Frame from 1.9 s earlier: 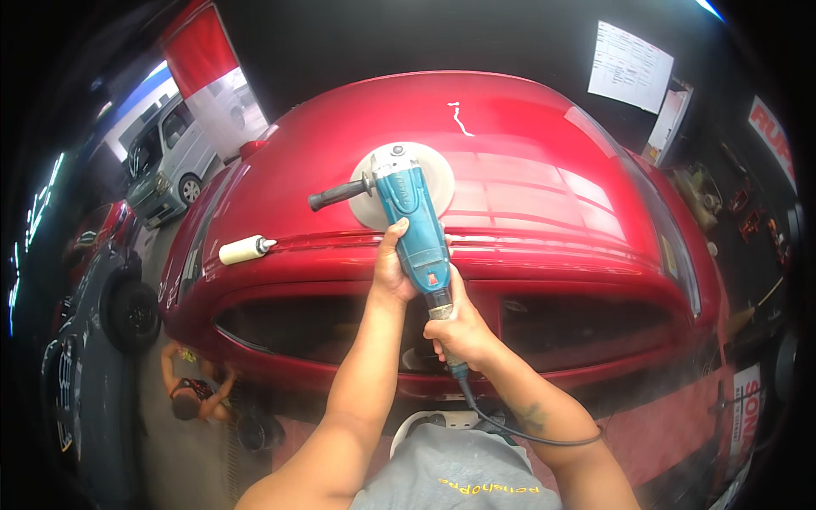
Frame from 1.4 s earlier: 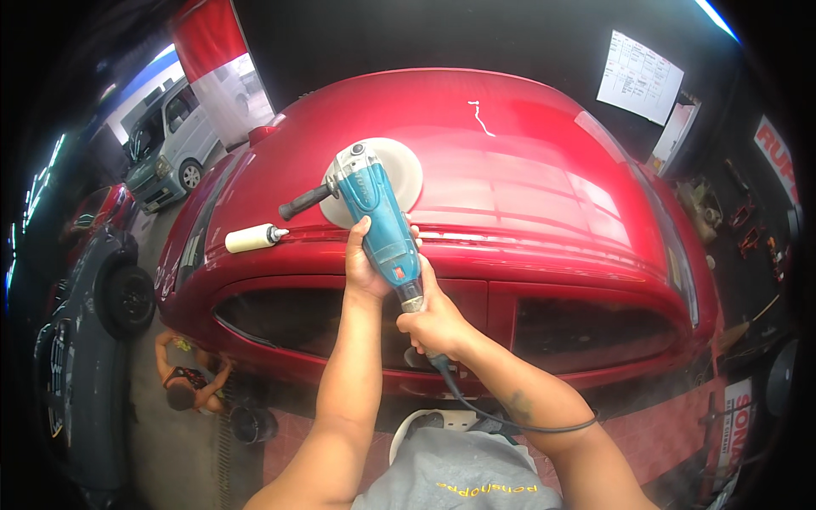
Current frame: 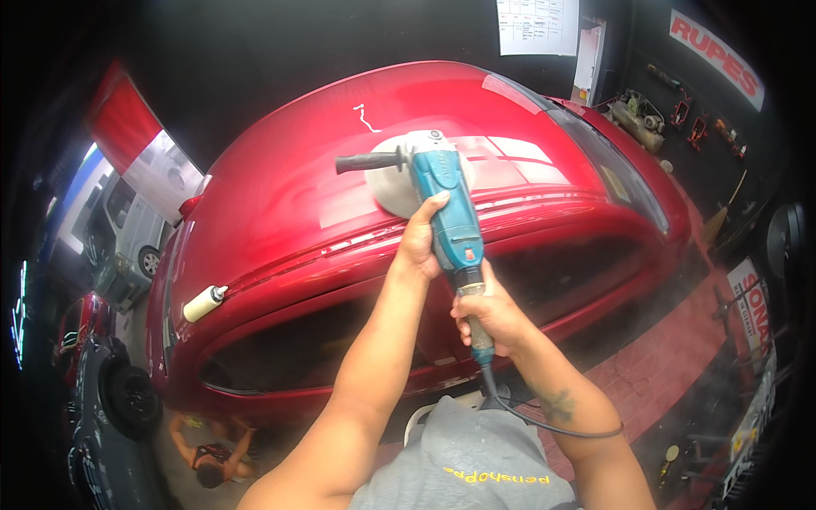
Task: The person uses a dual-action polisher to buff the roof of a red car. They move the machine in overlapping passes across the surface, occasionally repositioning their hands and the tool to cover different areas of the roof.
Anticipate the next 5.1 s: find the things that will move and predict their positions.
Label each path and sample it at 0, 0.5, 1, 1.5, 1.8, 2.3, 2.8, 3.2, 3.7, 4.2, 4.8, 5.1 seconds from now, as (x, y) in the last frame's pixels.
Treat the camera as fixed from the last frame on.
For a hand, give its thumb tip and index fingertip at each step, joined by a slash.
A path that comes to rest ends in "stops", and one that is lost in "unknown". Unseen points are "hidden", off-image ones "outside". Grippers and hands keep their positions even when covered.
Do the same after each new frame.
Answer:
teal electric polisher with white pad: (445, 195) (371, 212) (320, 230) (361, 181) (470, 151) (476, 133) (431, 140) (413, 145) (401, 146) (416, 160) (555, 154) (485, 158)
left hand: (441, 193)/(463, 198) (363, 214)/(393, 211) (303, 233)/(340, 222) (341, 181)/(380, 177) (451, 144)/(481, 149) (461, 118)/(484, 130) (412, 128)/(438, 141) (390, 133)/(424, 148) (376, 140)/(409, 148) (388, 162)/(422, 160) (544, 149)/(563, 159) (469, 157)/(494, 164)
right hand: (454, 310)/(462, 259) (394, 329)/(407, 262) (349, 335)/(368, 268) (391, 273)/(411, 214) (486, 229)/(503, 193) (495, 188)/(499, 168) (451, 205)/(458, 182) (430, 213)/(440, 189) (422, 218)/(428, 190) (453, 247)/(456, 207) (582, 233)/(584, 206) (526, 246)/(527, 203)

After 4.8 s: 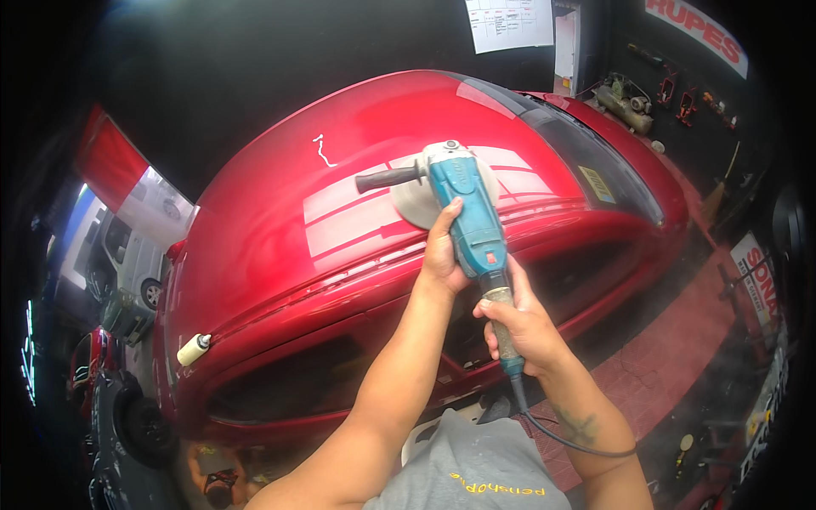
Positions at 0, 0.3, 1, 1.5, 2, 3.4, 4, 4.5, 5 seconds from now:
teal electric polisher with white pad: (464, 204) (376, 226) (272, 244) (296, 210) (255, 223) (392, 206) (352, 220) (251, 259) (292, 262)
left hand: (452, 198)/(485, 201) (361, 227)/(400, 222) (253, 248)/(291, 230) (288, 200)/(317, 189) (246, 212)/(268, 202) (407, 200)/(423, 194) (364, 215)/(382, 206) (251, 257)/(272, 239) (289, 267)/(320, 250)
right hand: (481, 305)/(506, 257) (408, 328)/(432, 266) (294, 313)/(318, 257) (315, 264)/(342, 224) (266, 268)/(289, 235) (451, 295)/(448, 247) (415, 300)/(400, 247) (309, 309)/(288, 268) (356, 352)/(353, 277)

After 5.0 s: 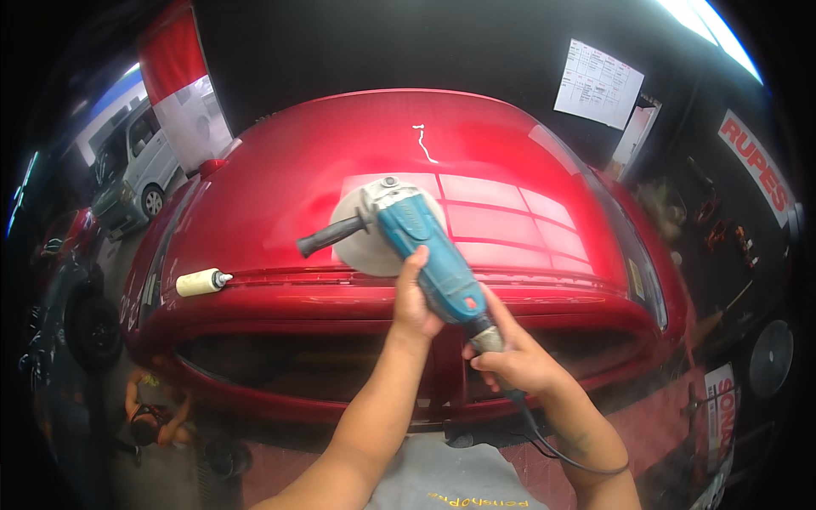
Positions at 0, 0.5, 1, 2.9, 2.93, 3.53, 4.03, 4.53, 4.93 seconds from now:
teal electric polisher with white pad: (421, 244) (501, 256) (384, 258) (373, 277) (384, 276) (532, 275) (509, 271) (403, 245) (504, 252)
left hand: (415, 247)/(446, 243) (506, 255)/(523, 258) (377, 266)/(413, 254) (363, 295)/(394, 273) (375, 296)/(406, 276) (534, 289)/(543, 289) (509, 285)/(521, 283) (382, 249)/(420, 243) (489, 244)/(512, 250)
right hand: (473, 364)/(481, 286) (509, 373)/(537, 308) (437, 375)/(447, 294) (402, 387)/(422, 321) (409, 389)/(432, 324) (492, 378)/(534, 334) (479, 387)/(519, 332) (416, 368)/(446, 294) (516, 361)/(541, 303)

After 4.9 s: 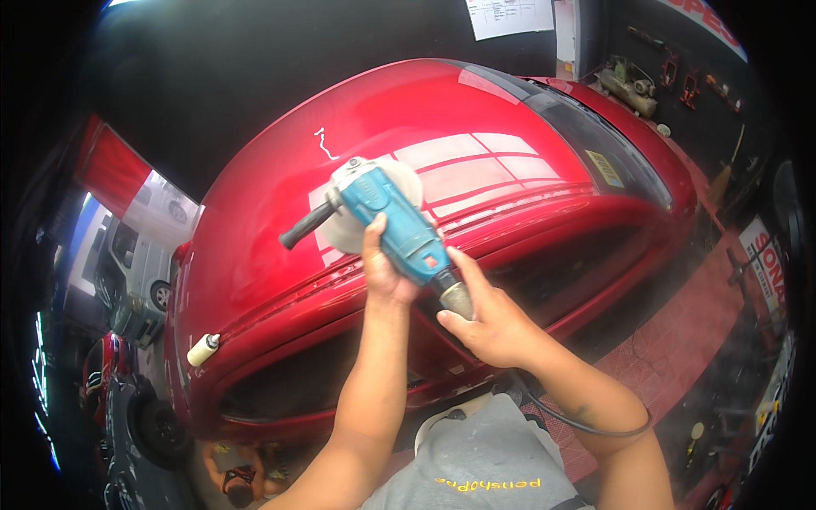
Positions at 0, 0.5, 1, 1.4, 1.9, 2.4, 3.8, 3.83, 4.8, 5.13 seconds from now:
teal electric polisher with white pad: (389, 217) (450, 201) (334, 218) (265, 256) (343, 226) (408, 206) (400, 224) (417, 218) (261, 260) (275, 220)
left hand: (373, 216)/(412, 207) (446, 194)/(474, 190) (340, 209)/(359, 195) (266, 249)/(285, 229) (355, 219)/(375, 207) (414, 200)/(437, 196) (403, 226)/(430, 216) (425, 219)/(451, 211) (256, 266)/(285, 245) (269, 217)/(299, 201)
right hand: (442, 320)/(455, 248) (487, 308)/(508, 239) (419, 272)/(401, 228) (339, 290)/(318, 252) (429, 292)/(410, 244) (468, 333)/(474, 233) (456, 339)/(470, 259) (471, 334)/(490, 256) (333, 332)/(306, 269) (313, 301)/(303, 244)

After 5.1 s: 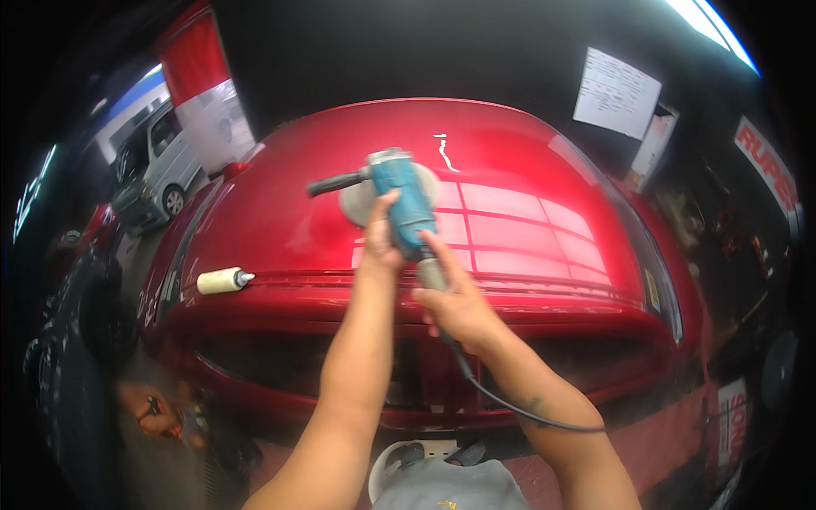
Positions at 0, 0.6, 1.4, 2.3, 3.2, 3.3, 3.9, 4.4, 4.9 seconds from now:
teal electric polisher with white pad: (402, 198) (387, 181) (327, 213) (412, 208) (502, 257) (512, 258) (350, 251) (468, 253) (464, 218)
left hand: (391, 190)/(420, 191) (391, 166)/(408, 168) (318, 208)/(352, 204) (418, 203)/(440, 201) (519, 260)/(527, 258) (529, 261)/(537, 260) (352, 253)/(381, 241) (479, 257)/(495, 256) (473, 215)/(489, 213)
right hand: (416, 299)/(425, 237) (426, 259)/(433, 202) (369, 308)/(362, 246) (452, 314)/(460, 250) (537, 383)/(559, 317) (542, 384)/(568, 318) (415, 361)/(407, 295) (496, 383)/(519, 317) (487, 333)/(506, 270)

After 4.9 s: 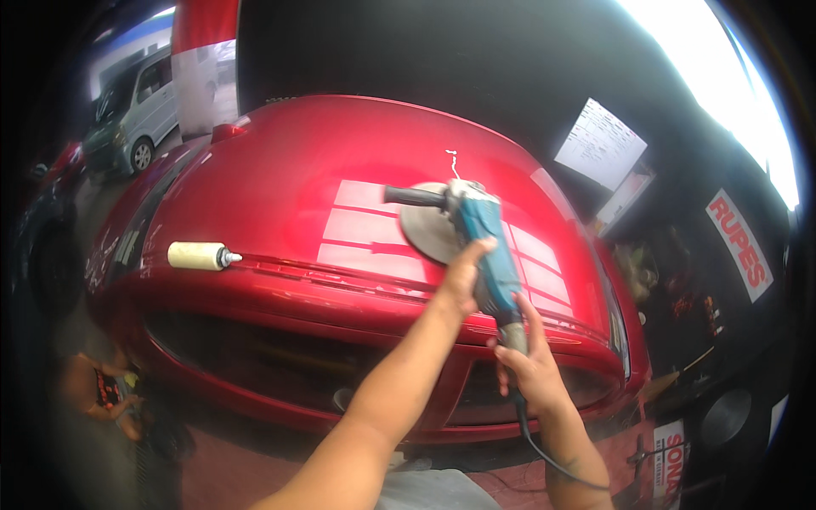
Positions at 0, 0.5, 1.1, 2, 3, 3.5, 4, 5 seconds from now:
teal electric polisher with white pad: (485, 241) (365, 209) (550, 291) (415, 241) (374, 205) (563, 302) (417, 259) (556, 320)
left hand: (491, 239)/(500, 239) (352, 199)/(383, 199) (560, 292)/(564, 295) (421, 241)/(438, 238) (370, 201)/(398, 203) (576, 302)/(578, 308) (424, 264)/(440, 257) (565, 331)/(566, 325)
right hand: (499, 354)/(518, 297) (399, 314)/(398, 249) (549, 398)/(575, 347) (455, 365)/(463, 298) (412, 317)/(415, 252) (560, 404)/(588, 356) (467, 385)/(472, 319) (546, 429)/(581, 377)

